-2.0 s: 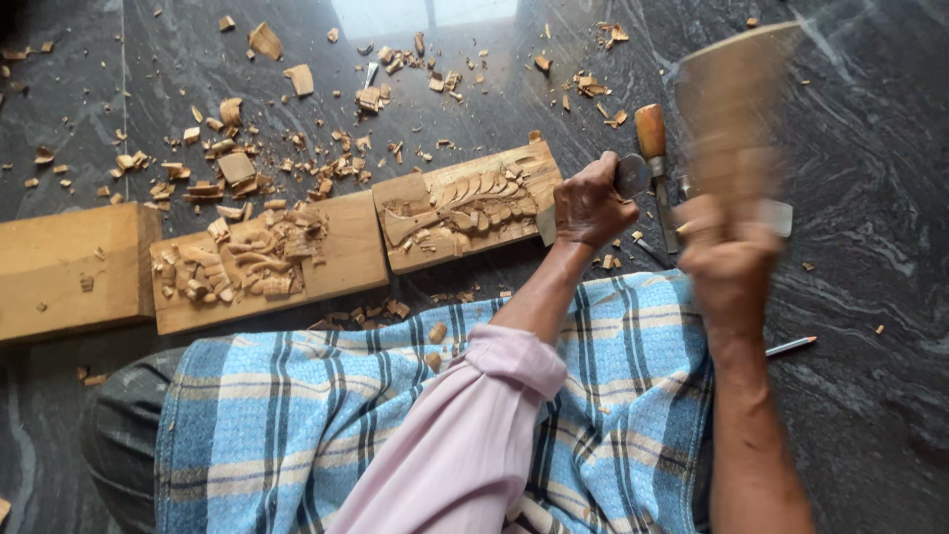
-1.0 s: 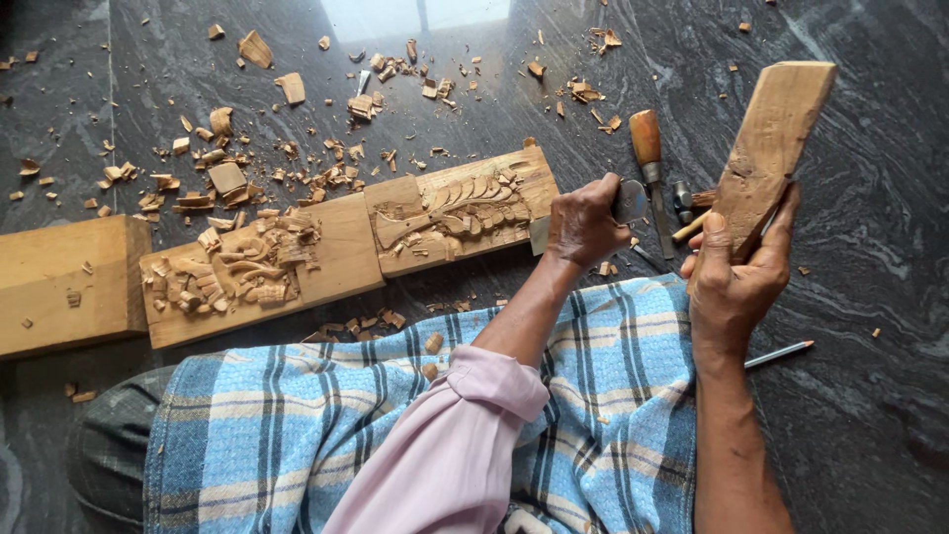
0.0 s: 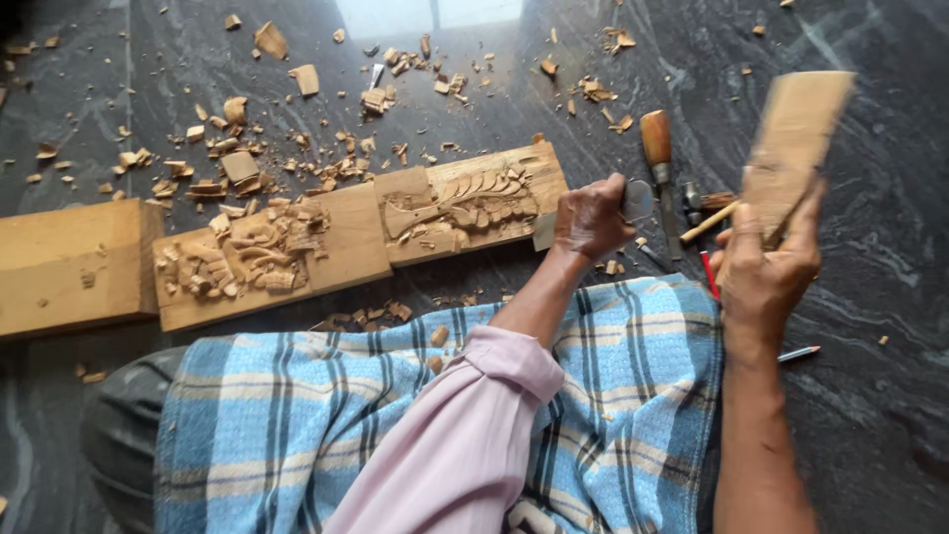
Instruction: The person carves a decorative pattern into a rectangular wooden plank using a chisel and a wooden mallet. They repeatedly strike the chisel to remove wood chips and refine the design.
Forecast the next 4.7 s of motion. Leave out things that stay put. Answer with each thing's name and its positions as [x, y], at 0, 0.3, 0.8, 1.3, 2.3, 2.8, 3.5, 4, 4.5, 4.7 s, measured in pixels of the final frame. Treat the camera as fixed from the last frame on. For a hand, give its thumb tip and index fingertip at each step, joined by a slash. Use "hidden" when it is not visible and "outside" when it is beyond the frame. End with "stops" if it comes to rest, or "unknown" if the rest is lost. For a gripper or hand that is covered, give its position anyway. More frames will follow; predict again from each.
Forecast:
flat wooden block mallet: [787, 160] [804, 155] [781, 174] [766, 174] [820, 156] [674, 178] [666, 181] [756, 146] [811, 139] [720, 155]
wide flat chisel with round metal head: [590, 215] [591, 214] [626, 228] [604, 214] [587, 213] [584, 206] [579, 208] [576, 209] stops
left hand: [626, 218]/[616, 199] [623, 213]/[616, 198] [659, 229]/[652, 215] [637, 210]/[633, 196] [626, 206]/[617, 197] [622, 199]/[613, 194] [621, 198]/[609, 193] [614, 196]/[605, 191] [607, 193]/[598, 188] [607, 192]/[599, 191]
right hand: [727, 214]/[789, 175] [732, 204]/[753, 188] [746, 200]/[777, 172] [731, 200]/[757, 171] [731, 217]/[771, 196] [682, 233]/[725, 180] [691, 225]/[718, 188] [718, 210]/[777, 165] [702, 209]/[762, 156] [699, 206]/[733, 167]

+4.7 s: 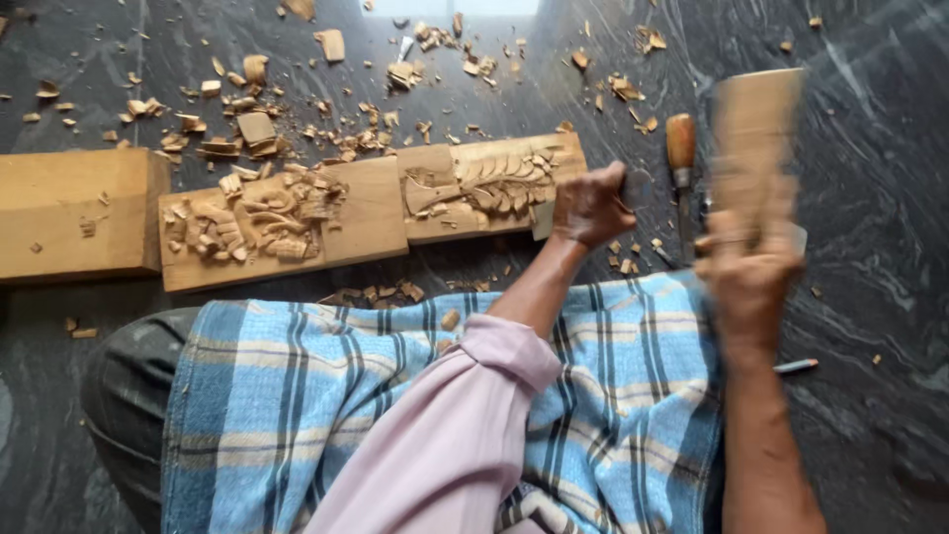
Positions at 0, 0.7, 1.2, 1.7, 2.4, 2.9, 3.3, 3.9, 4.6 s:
flat wooden block mallet: [753, 163] [728, 168] [819, 153] [673, 178] [772, 167] [755, 171] [674, 199] [663, 191] [769, 184]
wide flat chisel with round metal head: [589, 205] [587, 205] [584, 207] [584, 196] [583, 210] [584, 211] [577, 214] [569, 212] [587, 217]
left hand: [627, 191]/[619, 189] [624, 194]/[614, 188] [617, 192]/[609, 190] [618, 180]/[607, 181] [622, 193]/[612, 197] [619, 196]/[610, 195] [614, 204]/[607, 198] [614, 205]/[600, 201] [627, 209]/[619, 204]
right hand: [727, 212]/[763, 177] [718, 212]/[758, 174] [740, 209]/[769, 187] [680, 224]/[721, 174] [736, 207]/[786, 173] [719, 218]/[766, 184] [696, 230]/[752, 192] [667, 246]/[721, 193] [717, 222]/[737, 210]

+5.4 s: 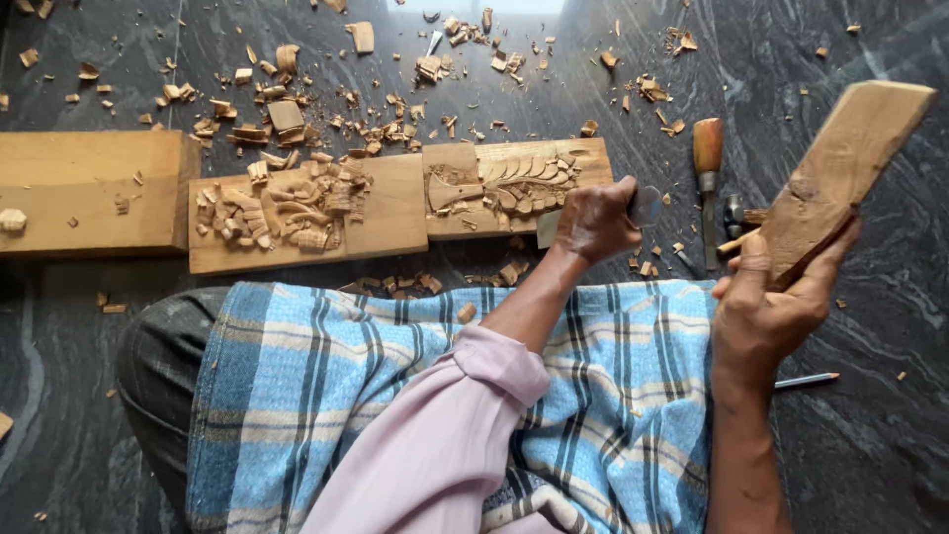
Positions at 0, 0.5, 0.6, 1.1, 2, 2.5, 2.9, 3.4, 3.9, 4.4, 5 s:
flat wooden block mallet: [833, 184] [687, 198] [762, 173] [847, 178] [679, 197] [796, 173] [819, 176] [777, 191] [802, 174] [668, 197] [729, 194]
wide flat chisel with round metal head: [596, 217] [592, 215] [590, 220] [588, 219] [586, 213] [583, 217] [575, 227] [586, 222] stops
right hand: [726, 246]/[801, 211] [688, 245]/[750, 198] [721, 239]/[786, 201] [731, 233]/[795, 207] [689, 249]/[744, 202] [712, 235]/[750, 206] [742, 230]/[820, 194] [732, 232]/[803, 197] [689, 245]/[752, 201] [678, 252]/[728, 204] [678, 247]/[754, 205]

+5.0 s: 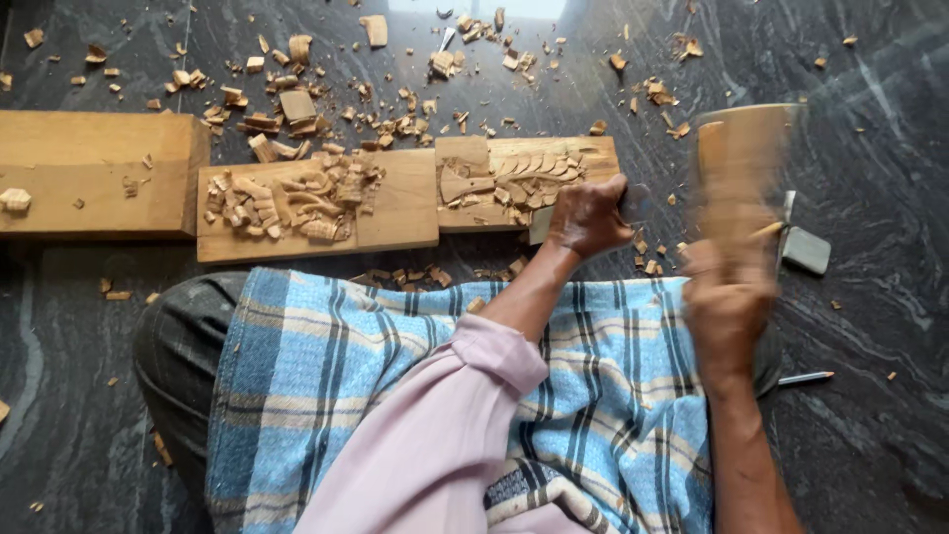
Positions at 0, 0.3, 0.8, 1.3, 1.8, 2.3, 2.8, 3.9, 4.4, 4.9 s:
flat wooden block mallet: [738, 190] [777, 182] [860, 196] [819, 175] [689, 188] [831, 213] [826, 183] [781, 224] [710, 226] [849, 217]
wide flat chisel with round metal head: [587, 214] [578, 214] [622, 220] [608, 205] [596, 208] [620, 218] [616, 211] [601, 209] [598, 216] [614, 213]
left hand: [628, 211]/[617, 202] [620, 214]/[615, 205] [658, 227]/[652, 209] [646, 199]/[637, 195] [634, 208]/[626, 200] [664, 217]/[656, 205] [654, 206]/[646, 199] [637, 211]/[632, 199] [641, 209]/[630, 208] [651, 207]/[642, 198]
right hand: [687, 240]/[762, 201] [717, 237]/[787, 200] [768, 235]/[818, 225] [717, 239]/[784, 199] [685, 244]/[738, 202] [745, 242]/[800, 224] [712, 249]/[787, 201] [716, 288]/[713, 253] [658, 277]/[677, 264] [787, 247]/[827, 235]

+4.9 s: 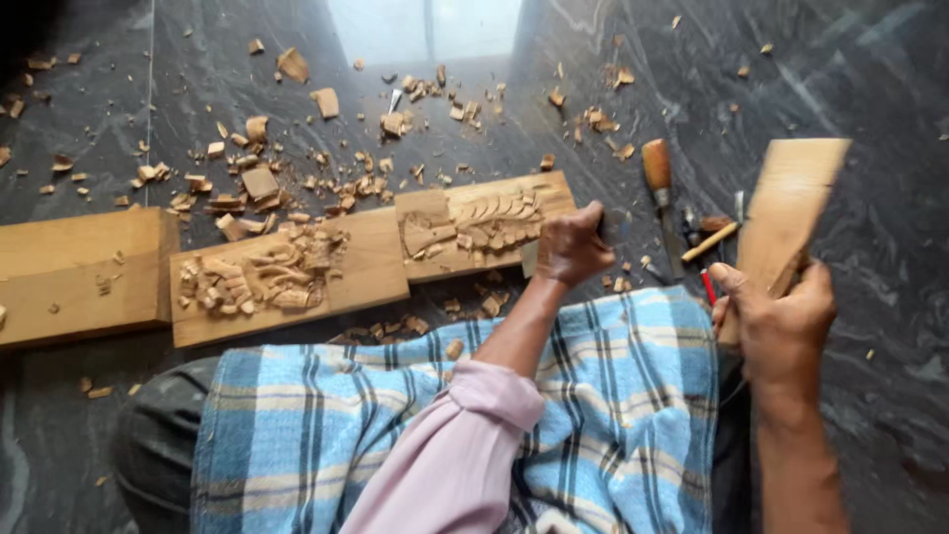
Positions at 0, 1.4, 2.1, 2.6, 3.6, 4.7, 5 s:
flat wooden block mallet: [781, 225] [664, 213] [735, 200] [656, 214] [736, 189] [704, 186] [713, 186]
right hand: [731, 260]/[767, 244] [659, 259]/[699, 201] [688, 249]/[744, 209] [659, 256]/[705, 204] [675, 234]/[722, 198] [670, 239]/[710, 201] [674, 245]/[727, 202]

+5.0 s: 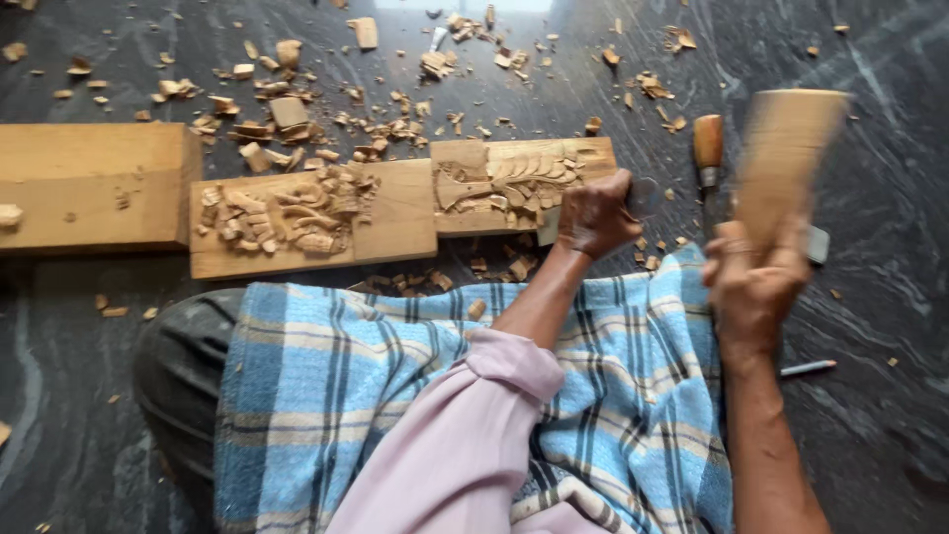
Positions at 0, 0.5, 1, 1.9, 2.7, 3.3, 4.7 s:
flat wooden block mallet: [778, 175] [871, 199] [685, 194] [795, 186] [819, 179] [801, 197] [720, 217]
wide flat chisel with round metal head: [595, 212] [593, 211] [587, 206] [591, 222] [590, 215] [589, 217] [546, 204]
left hand: [636, 203]/[624, 197] [628, 201]/[619, 199] [622, 200]/[615, 194] [635, 215]/[625, 213] [632, 209]/[619, 204] [627, 219]/[616, 206] [584, 186]/[579, 185]
right hand: [726, 233]/[789, 193] [752, 227]/[807, 201] [681, 240]/[719, 201] [736, 224]/[804, 187] [713, 233]/[766, 204] [685, 248]/[771, 208] [674, 260]/[743, 214]

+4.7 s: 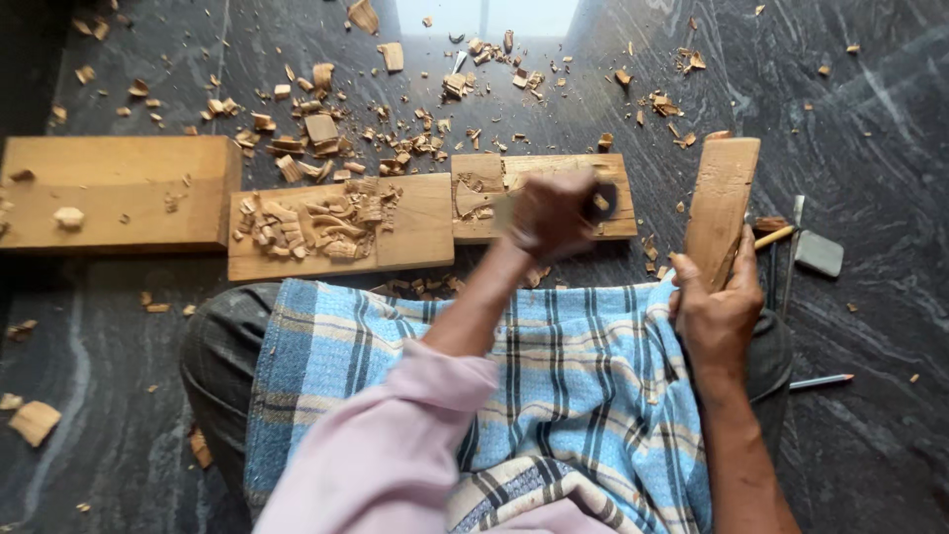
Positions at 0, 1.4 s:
flat wooden block mallet: [718, 217] [676, 206]
wide flat chisel with round metal head: [556, 206] [455, 183]
left hand: [591, 190]/[587, 189] [499, 184]/[491, 173]
right hand: [675, 257]/[740, 215] [649, 231]/[664, 233]

